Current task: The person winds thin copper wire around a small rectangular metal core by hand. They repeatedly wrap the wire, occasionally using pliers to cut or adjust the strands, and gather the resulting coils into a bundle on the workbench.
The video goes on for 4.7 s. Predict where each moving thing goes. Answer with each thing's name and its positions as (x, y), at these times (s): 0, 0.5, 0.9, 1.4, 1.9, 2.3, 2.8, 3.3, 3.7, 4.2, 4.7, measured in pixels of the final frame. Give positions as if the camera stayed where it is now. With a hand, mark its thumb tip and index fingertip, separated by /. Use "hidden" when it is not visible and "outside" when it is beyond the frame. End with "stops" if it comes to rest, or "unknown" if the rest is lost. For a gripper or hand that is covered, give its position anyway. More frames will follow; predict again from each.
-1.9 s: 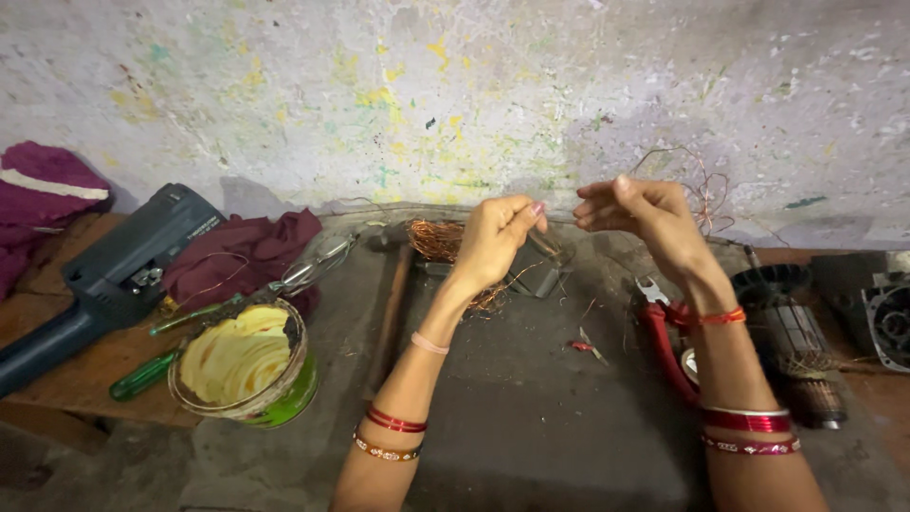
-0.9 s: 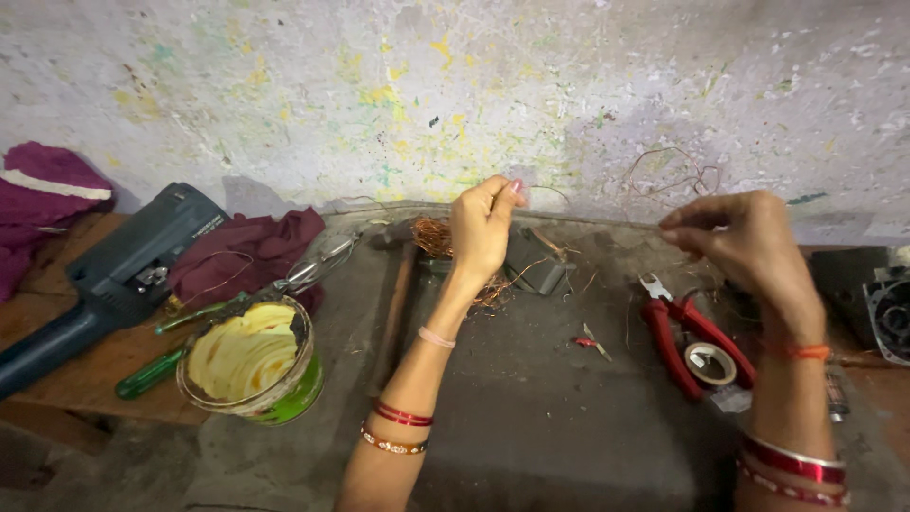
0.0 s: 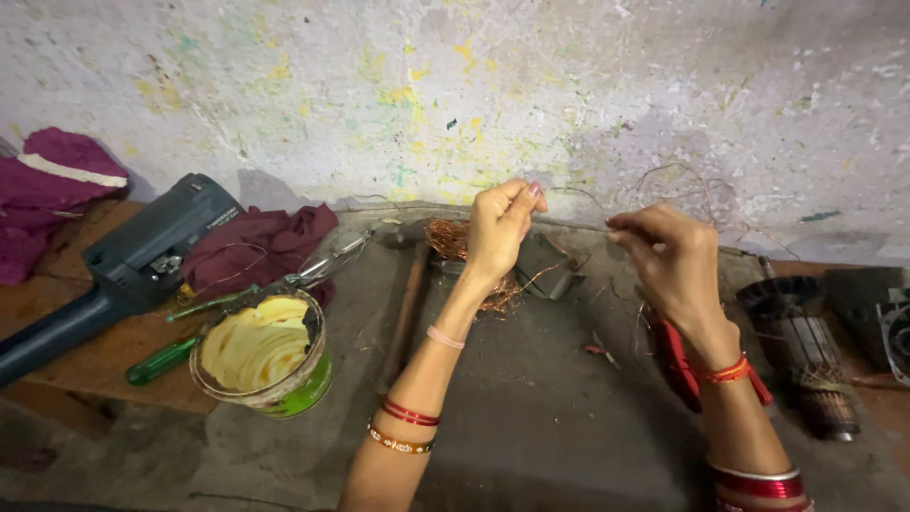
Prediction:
thin copper wire strand: (583, 196) (581, 204) (576, 216) (603, 228) (607, 235) (600, 229) (585, 238) (636, 222) (633, 228) (618, 225) (601, 247)
left hand: (535, 187)/(541, 213) (543, 190)/(573, 197) (585, 213)/(582, 166) (591, 274)/(601, 203) (589, 251)/(596, 228) (580, 220)/(590, 211) (556, 205)/(562, 192) (584, 228)/(552, 231) (583, 258)/(570, 230) (587, 231)/(571, 226) (561, 218)/(541, 220)
right hand: (617, 235)/(616, 219) (624, 230)/(621, 229) (588, 261)/(593, 252) (612, 249)/(621, 242) (625, 240)/(638, 233) (607, 255)/(619, 236) (597, 254)/(600, 244) (715, 213)/(714, 211) (789, 232)/(792, 219) (596, 297)/(628, 247) (691, 298)/(691, 284)

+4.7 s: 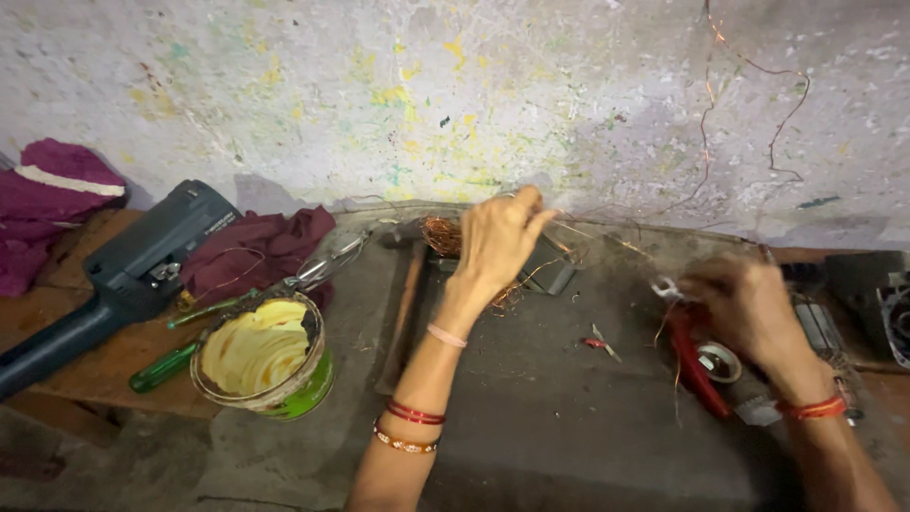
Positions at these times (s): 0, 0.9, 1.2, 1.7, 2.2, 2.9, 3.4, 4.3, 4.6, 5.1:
thin copper wire strand: (597, 239) (583, 217) (548, 219) (549, 214) (554, 216) (547, 216) (575, 207) (581, 179) (574, 207) (579, 220)
left hand: (555, 212)/(536, 215) (533, 194)/(548, 195) (529, 183)/(542, 172) (519, 172)/(547, 185) (537, 186)/(556, 206) (509, 173)/(534, 180) (565, 200)/(578, 184) (510, 176)/(536, 196) (461, 155)/(528, 139) (576, 200)/(556, 149)
right hand: (689, 287)/(688, 273) (621, 208)/(619, 174) (565, 239)/(564, 228) (561, 245)/(568, 230) (567, 239)/(556, 225) (585, 240)/(565, 228) (592, 248)/(568, 229) (614, 207)/(619, 198) (608, 249)/(605, 233) (604, 279)/(591, 265)

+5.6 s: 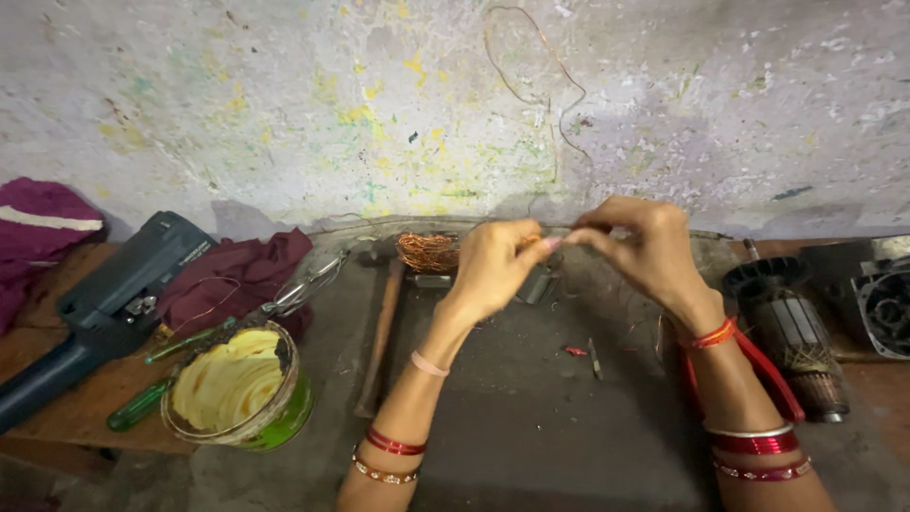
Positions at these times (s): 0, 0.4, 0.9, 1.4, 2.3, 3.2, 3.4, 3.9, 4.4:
thin copper wire strand: (560, 230) (555, 243) (552, 255) (563, 257) (539, 245) (564, 211) (561, 202) (563, 214) (547, 235)
left hand: (556, 241)/(534, 253) (522, 214)/(519, 232) (465, 191)/(476, 204) (486, 207)/(500, 223) (497, 201)/(509, 207) (490, 200)/(498, 218) (478, 195)/(488, 215) (442, 187)/(457, 208) (415, 188)/(431, 211)
right hand: (576, 237)/(582, 221) (590, 266)/(593, 241) (624, 290)/(618, 265) (636, 299)/(628, 243) (524, 283)/(529, 289) (659, 197)/(653, 232) (694, 192)/(707, 199) (682, 213)/(663, 201) (593, 259)/(592, 243)

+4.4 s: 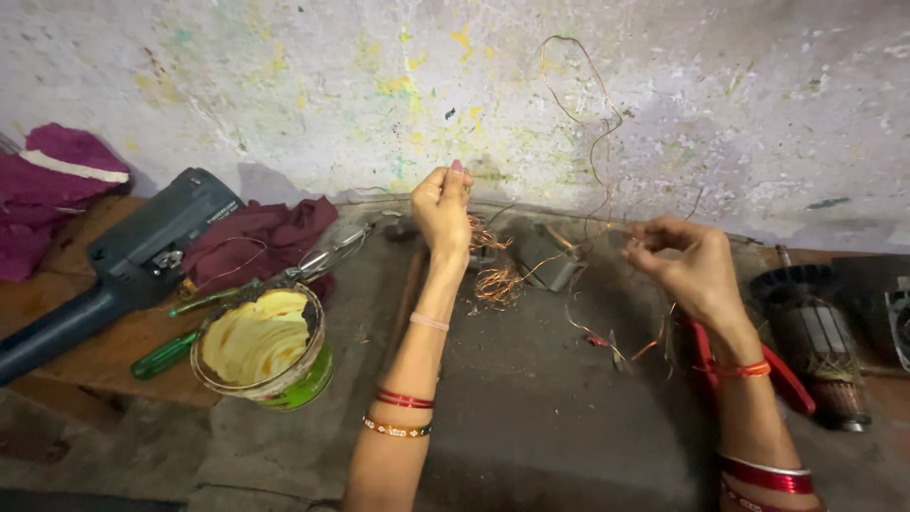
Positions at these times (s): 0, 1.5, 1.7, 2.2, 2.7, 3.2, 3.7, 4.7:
thin copper wire strand: (586, 220) (540, 188) (542, 184) (533, 186) (578, 203) (569, 208) (575, 181) (628, 210)
left hand: (455, 161)/(469, 187) (490, 164)/(536, 178) (443, 152)/(541, 147) (515, 188)/(504, 132) (565, 204)/(566, 220) (535, 188)/(560, 167) (492, 164)/(517, 152) (450, 154)/(471, 176)
right hand: (631, 250)/(632, 233) (579, 187)/(567, 170) (574, 194)/(566, 187) (555, 235)/(549, 231) (587, 191)/(610, 183) (599, 213)/(603, 190) (617, 197)/(618, 174) (781, 162)/(785, 152)

